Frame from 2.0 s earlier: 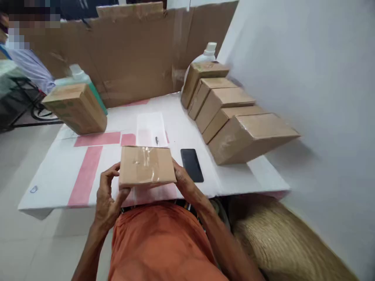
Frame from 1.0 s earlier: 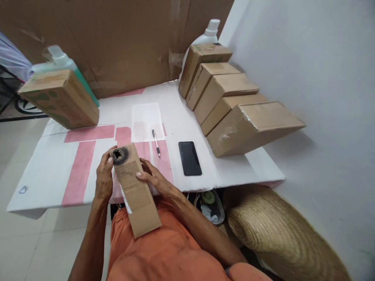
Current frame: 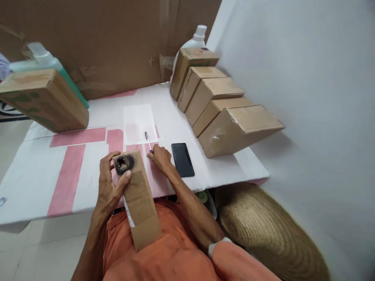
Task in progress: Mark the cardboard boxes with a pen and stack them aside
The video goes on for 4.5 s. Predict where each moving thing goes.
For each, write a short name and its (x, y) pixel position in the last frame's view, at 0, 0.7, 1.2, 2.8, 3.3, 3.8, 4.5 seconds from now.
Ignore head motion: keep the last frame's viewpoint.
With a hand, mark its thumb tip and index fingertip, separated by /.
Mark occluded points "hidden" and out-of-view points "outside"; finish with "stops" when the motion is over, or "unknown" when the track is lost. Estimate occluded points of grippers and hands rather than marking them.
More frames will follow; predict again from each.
pen: (149, 143) (155, 158) (164, 143) hidden (158, 150) stops
black smartphone: (183, 159) (183, 159) (183, 159) (171, 160) (123, 198) (145, 177) (181, 159)
left hand: (129, 170)/(119, 153) (134, 176)/(120, 154) stops
right hand: (149, 155)/(151, 153) (127, 166)/(130, 167) (139, 145)/(142, 149) (166, 176)/(158, 163) (137, 181)/(114, 200) (156, 166)/(138, 177) (187, 153)/(175, 158)

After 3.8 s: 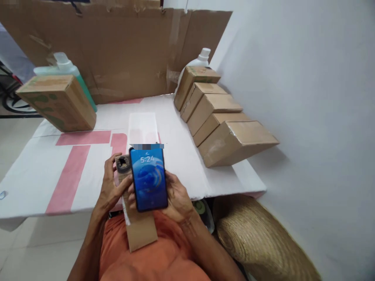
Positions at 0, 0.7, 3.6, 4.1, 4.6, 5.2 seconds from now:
narrow cardboard box with white label: hidden (131, 200) hidden hidden hidden (49, 117)
large taped cardboard box: (236, 143) (236, 143) (236, 143) (236, 143) (237, 144) (122, 155)
black smartphone: (149, 178) (182, 166) (185, 169) stops
right hand: (160, 169)/(142, 178) (187, 160)/(176, 164) (101, 155)/(105, 158) (318, 164)/(313, 151) (253, 163)/(242, 154) (149, 171)/(150, 154)

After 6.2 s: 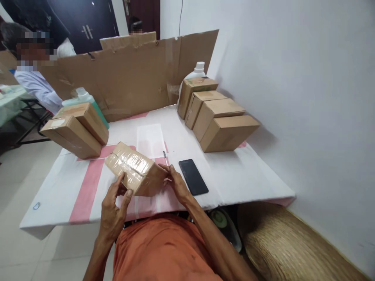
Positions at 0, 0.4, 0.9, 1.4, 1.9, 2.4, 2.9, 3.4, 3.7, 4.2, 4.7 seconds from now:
large taped cardboard box: (136, 169) (139, 175) (132, 173) (151, 202) (153, 211) (152, 214) (153, 214) (156, 216) (154, 217) (152, 215) (151, 213)
pen: (166, 158) (166, 158) (166, 158) (166, 158) (166, 158) (166, 158) (166, 158) (166, 158) (166, 158) (167, 160) (181, 164)
left hand: (130, 189)/(123, 172) (118, 183)/(115, 176) (107, 173)/(108, 188) (124, 181)/(116, 199) (135, 181)/(127, 174) (145, 180)/(136, 181) (143, 181)/(138, 178) (153, 178)/(145, 178) (152, 178)/(145, 178) (148, 179)/(142, 178) (149, 178)/(144, 179)
right hand: (169, 165)/(156, 167) (176, 163)/(160, 170) (149, 180)/(150, 169) (165, 177)/(155, 174) (158, 175)/(158, 170) (149, 185)/(156, 168) (144, 184)/(147, 175) (154, 180)/(155, 174) (154, 180)/(153, 174) (167, 171)/(168, 171) (174, 165)/(174, 165)

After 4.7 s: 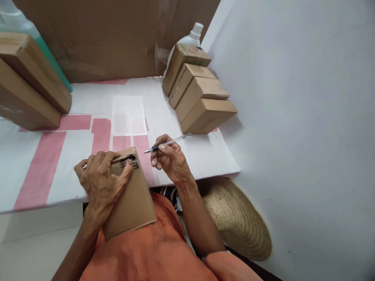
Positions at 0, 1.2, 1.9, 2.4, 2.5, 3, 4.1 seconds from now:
large taped cardboard box: (128, 195) (127, 195) (129, 196) (129, 197) (129, 196) (116, 222) (129, 195)
pen: (167, 144) (179, 151) (150, 147) stops
black smartphone: (172, 155) (172, 155) (169, 152) (167, 158) (167, 159) (135, 192) (170, 155)
left hand: (126, 158)/(119, 159) (138, 168)/(122, 158) (137, 166)/(120, 155) (135, 165)/(119, 155) (135, 165)/(120, 155) (116, 165)/(119, 167) (137, 165)/(119, 153)
right hand: (158, 144)/(157, 145) (160, 148)/(158, 153) (156, 153)/(161, 148) (162, 159)/(164, 156) (162, 159)/(161, 155) (151, 172)/(129, 183) (178, 147)/(160, 154)

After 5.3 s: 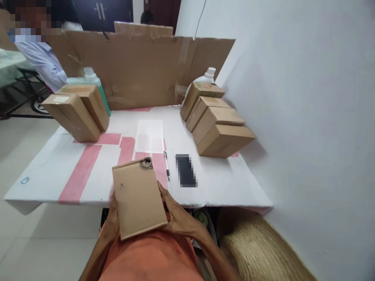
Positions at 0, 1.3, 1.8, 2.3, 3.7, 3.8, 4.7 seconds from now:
large taped cardboard box: (139, 198) (56, 132) hidden hidden (71, 131) stops
flat brown cardboard box: (225, 140) (225, 140) (225, 140) hidden (137, 157) (141, 159) (145, 169)
left hand: (112, 193)/(129, 187) (30, 129)/(38, 133) unknown
right hand: (152, 237)/(155, 182) (59, 127)/(71, 134) (152, 144)/(155, 140) unknown

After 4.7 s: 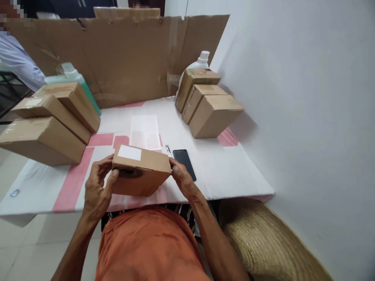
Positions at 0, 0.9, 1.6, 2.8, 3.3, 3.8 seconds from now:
flat brown cardboard box: (141, 170) (140, 203) (142, 200) hidden hidden hidden
pen: (169, 151) (169, 151) (170, 154) (149, 180) (155, 177) (178, 143)
left hand: (118, 170)/(113, 163) (129, 179)/(122, 169) (132, 175)/(125, 171) unknown
right hand: (171, 165)/(156, 160) (128, 179)/(139, 169) (174, 165)/(173, 164) (133, 183)/(132, 183) (139, 181)/(141, 185) (164, 143)/(166, 148)

